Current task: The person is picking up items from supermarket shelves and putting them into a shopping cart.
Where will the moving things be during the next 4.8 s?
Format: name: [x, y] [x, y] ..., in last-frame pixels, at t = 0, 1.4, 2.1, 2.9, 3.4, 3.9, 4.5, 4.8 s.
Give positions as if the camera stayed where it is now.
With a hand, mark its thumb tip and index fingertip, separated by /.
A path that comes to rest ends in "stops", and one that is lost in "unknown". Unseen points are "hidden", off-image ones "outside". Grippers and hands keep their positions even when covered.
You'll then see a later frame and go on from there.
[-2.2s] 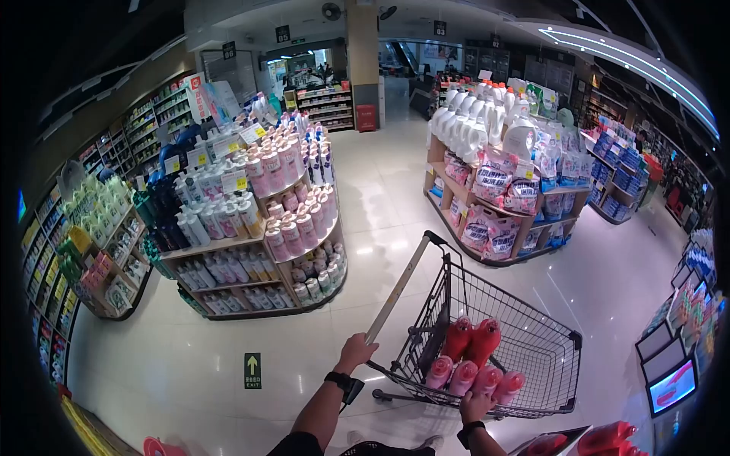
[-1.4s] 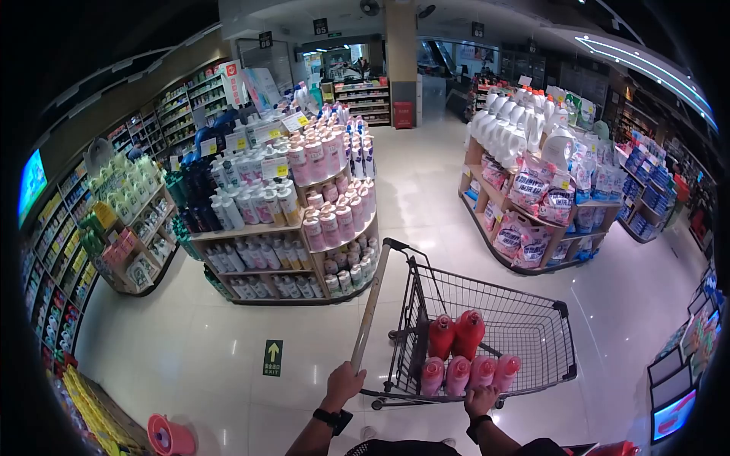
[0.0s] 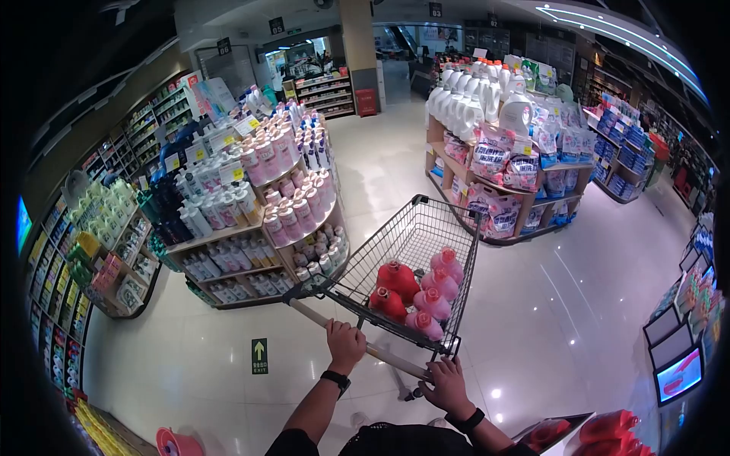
wire shopping cart: [405, 279] [397, 217] [404, 183] [401, 160] [391, 145] [384, 133] [385, 120] [384, 118]
left hand: [360, 332]/[356, 336] [357, 284]/[352, 292] [367, 247]/[365, 255] [379, 207]/[378, 213] [379, 186]/[378, 190] [376, 164]/[374, 168] [374, 148]/[373, 152] [376, 143]/[375, 145]
right hand: [422, 380]/[429, 369] [458, 284]/[463, 295] [461, 237]/[464, 244] [458, 197]/[461, 203] [449, 177]/[452, 182] [438, 157]/[440, 161] [430, 142]/[432, 145] [428, 137]/[430, 139]

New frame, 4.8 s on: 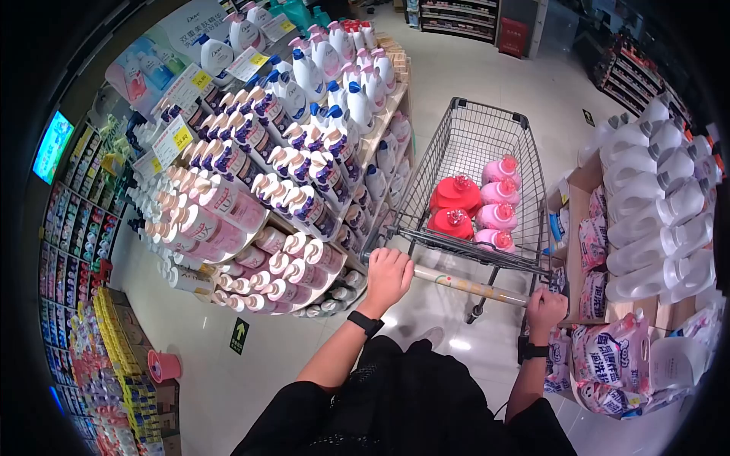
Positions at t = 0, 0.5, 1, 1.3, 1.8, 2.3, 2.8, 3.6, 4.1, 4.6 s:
wire shopping cart: [473, 192] [472, 158] [462, 151] [458, 147] [466, 143] [470, 137] [452, 118] stops
purple and white LUX pump bottle: [313, 211] [313, 211] [313, 211] [313, 211] [311, 215] [307, 201] [362, 208] [396, 173] [400, 175] [382, 170]
left hand: [411, 262]/[407, 263] [432, 237]/[426, 228] [356, 215]/[352, 206] [294, 216]/[281, 201] [309, 209]/[296, 203] [300, 198]/[284, 194] [346, 170]/[332, 153] [370, 151]/[386, 150] [394, 164]/[391, 159] [349, 168]/[400, 153]
right hand: [540, 289]/[539, 297] [492, 237]/[496, 248] [519, 223]/[520, 229] [527, 219]/[526, 225] [530, 208]/[528, 214] [529, 198]/[529, 203] [388, 239]/[372, 197] [387, 188]/[389, 177] [400, 184]/[400, 176] [389, 223]/[384, 180]

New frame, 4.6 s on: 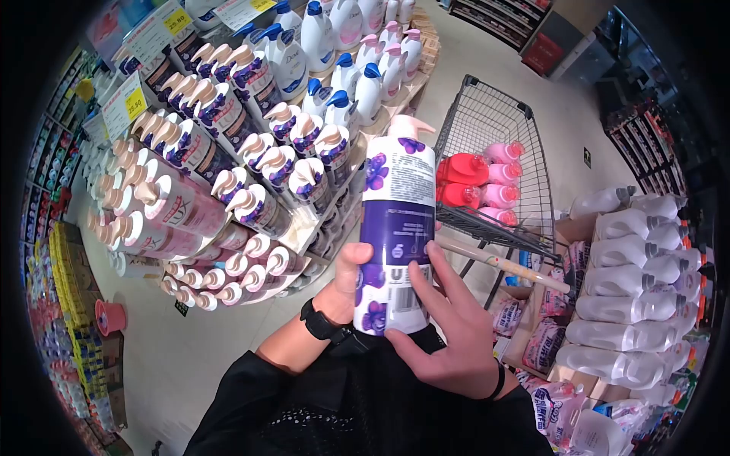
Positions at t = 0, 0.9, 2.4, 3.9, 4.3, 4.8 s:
wire shopping cart: [493, 171] [493, 171] [519, 180] [506, 190] stops
purple and white LUX pump bottle: [396, 230] [382, 236] [411, 197] [486, 235] [459, 204] [439, 173]
left hand: [359, 249]/[429, 215] [317, 275]/[443, 240] [372, 227]/[437, 201] [468, 269]/[469, 210] [424, 234]/[440, 183] [416, 204]/[429, 154]
right hand: [399, 338]/[407, 279] [412, 347]/[403, 319] [509, 269]/[508, 274] [537, 270]/[542, 253] [485, 208]/[493, 196] [465, 168]/[477, 166]

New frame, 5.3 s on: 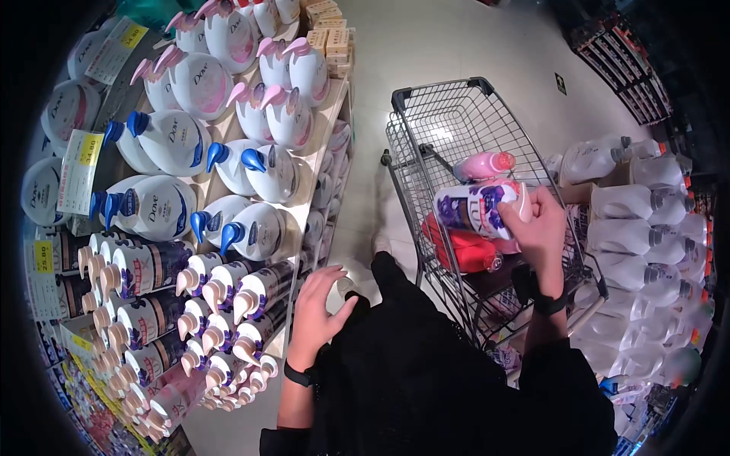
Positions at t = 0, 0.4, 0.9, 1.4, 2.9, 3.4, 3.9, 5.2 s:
purple and white LUX pump bottle: [477, 210] [461, 188] [444, 214] [445, 221] hidden hidden hidden hidden
purple and white LUX pump bottle: [260, 334] [260, 334] [260, 334] [259, 373] [264, 383] [268, 376] [237, 388] [237, 402]
left hand: [348, 302]/[340, 280] [335, 334]/[325, 317] [298, 386]/[289, 379] [276, 382]/[249, 379] [261, 403]/[238, 368] [259, 401]/[254, 361] [265, 405]/[244, 351] [287, 442]/[253, 359]
right hand: [504, 202]/[521, 200] [473, 177]/[484, 182] [452, 203]/[452, 208] [461, 211]/[460, 220] [298, 428]/[271, 389] [302, 421]/[277, 378] [300, 434]/[248, 398] [324, 434]/[293, 433]

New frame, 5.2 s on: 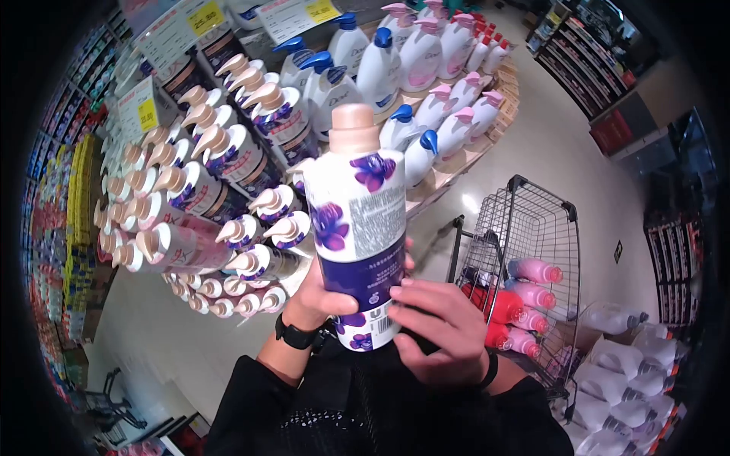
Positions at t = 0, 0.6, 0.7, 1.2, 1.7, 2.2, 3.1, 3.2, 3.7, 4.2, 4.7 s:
purple and white LUX pump bottle: [360, 239] [456, 264] [479, 258] [551, 249] [512, 267] [495, 273] [509, 265] stops
purple and white LUX pump bottle: [393, 203] [393, 203] [393, 203] [393, 203] [393, 203] [393, 203] [352, 229] [355, 230] [391, 261] [418, 241] [423, 198]
left hand: [363, 314]/[378, 229] [437, 281]/[470, 230] [462, 270]/[491, 222] [412, 213]/[416, 200] [356, 223]/[356, 199] [340, 246]/[323, 214] [352, 241]/[336, 219] [353, 245]/[336, 220] [372, 240]/[369, 205] [401, 245]/[408, 225] [418, 270]/[402, 205]
right hand: [401, 327]/[402, 294] [500, 271]/[512, 253] [526, 262]/[541, 254] [567, 250]/[574, 249] [523, 267]/[525, 270] [508, 275]/[509, 280] [411, 267]/[416, 244] [388, 262]/[393, 221] [394, 307]/[382, 260] [408, 267]/[403, 243] [425, 251]/[432, 217]

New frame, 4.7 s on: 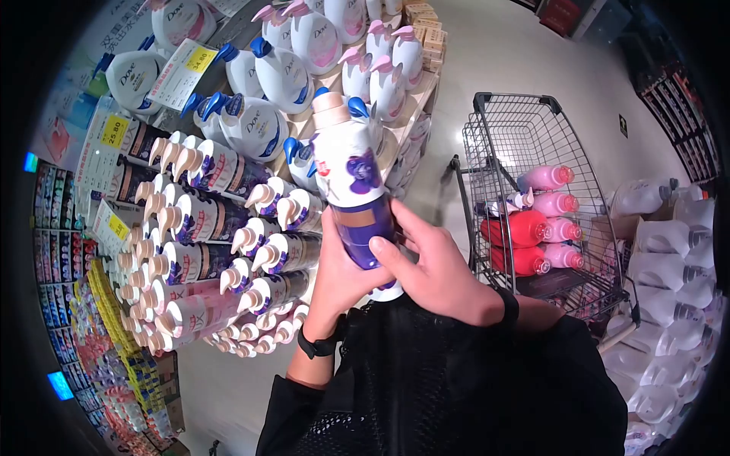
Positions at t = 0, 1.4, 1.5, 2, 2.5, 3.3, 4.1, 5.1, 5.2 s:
purple and white LUX pump bottle: [356, 199] [470, 193] [480, 198] [544, 171] [571, 123] [492, 194] [481, 209] stops
purple and white LUX pump bottle: [271, 292] [271, 292] [271, 292] [271, 292] [271, 292] [271, 292] [271, 292] [285, 316] [287, 324]
left hand: [392, 265]/[358, 205] [427, 249]/[426, 179] [427, 248]/[434, 180] [464, 209]/[473, 166] [411, 210]/[409, 193] [373, 266]/[363, 255] [280, 334]/[266, 336] [298, 319]/[269, 322] [303, 330]/[266, 328]
right hand: [375, 253]/[378, 211] [483, 199]/[495, 187] [495, 206]/[511, 199] [553, 190]/[567, 201] [556, 158]/[564, 168] [509, 194]/[509, 199] [543, 178]/[541, 188] [420, 232]/[425, 230] [406, 252]/[411, 245]

